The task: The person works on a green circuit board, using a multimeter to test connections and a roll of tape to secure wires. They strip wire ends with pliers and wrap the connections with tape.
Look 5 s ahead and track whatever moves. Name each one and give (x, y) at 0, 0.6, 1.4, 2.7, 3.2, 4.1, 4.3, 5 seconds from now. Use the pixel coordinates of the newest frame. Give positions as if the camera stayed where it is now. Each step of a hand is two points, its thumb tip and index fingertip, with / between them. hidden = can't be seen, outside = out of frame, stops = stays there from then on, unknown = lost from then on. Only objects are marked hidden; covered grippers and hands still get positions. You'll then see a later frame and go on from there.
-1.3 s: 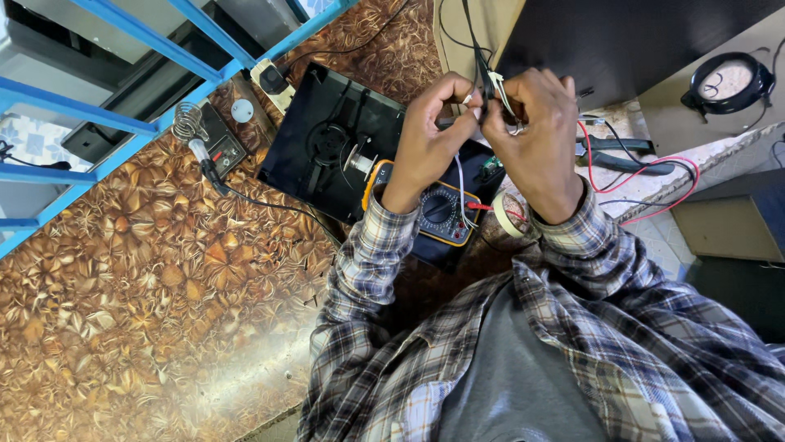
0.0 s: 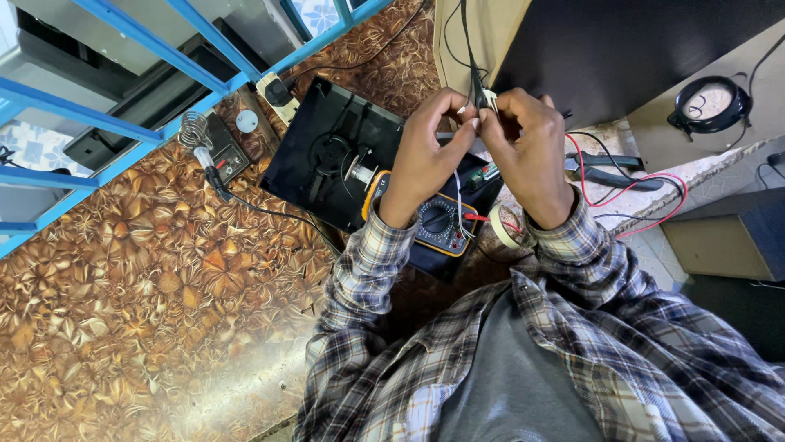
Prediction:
green-handled pliers: (607, 169) (607, 169) (579, 167) (609, 161) (586, 172) (663, 116) (549, 149) (490, 135)
green circuit board: hidden hidden (495, 147) (495, 156) (485, 158) (474, 156) (475, 155) (446, 149)
bundle of black and white wires: (480, 96) (479, 97) (473, 103) (464, 104) (464, 105) (458, 104) (459, 105) (441, 98)
red multimeter test lead: (644, 182) (644, 182) (644, 182) (601, 195) (615, 194) (511, 232) stops
left hand: (476, 120)/(473, 116) (475, 120)/(471, 123) (470, 133)/(472, 126) (461, 124)/(454, 124) (460, 124)/(455, 124) (452, 123)/(449, 123) (452, 123)/(452, 123) (434, 123)/(433, 124)
right hand: (487, 114)/(489, 118) (490, 112)/(497, 119) (591, 196)/(592, 164) (593, 183)/(592, 158) (592, 175)/(605, 114) (676, 155)/(697, 136) (544, 173)/(561, 155) (496, 158)/(494, 125)

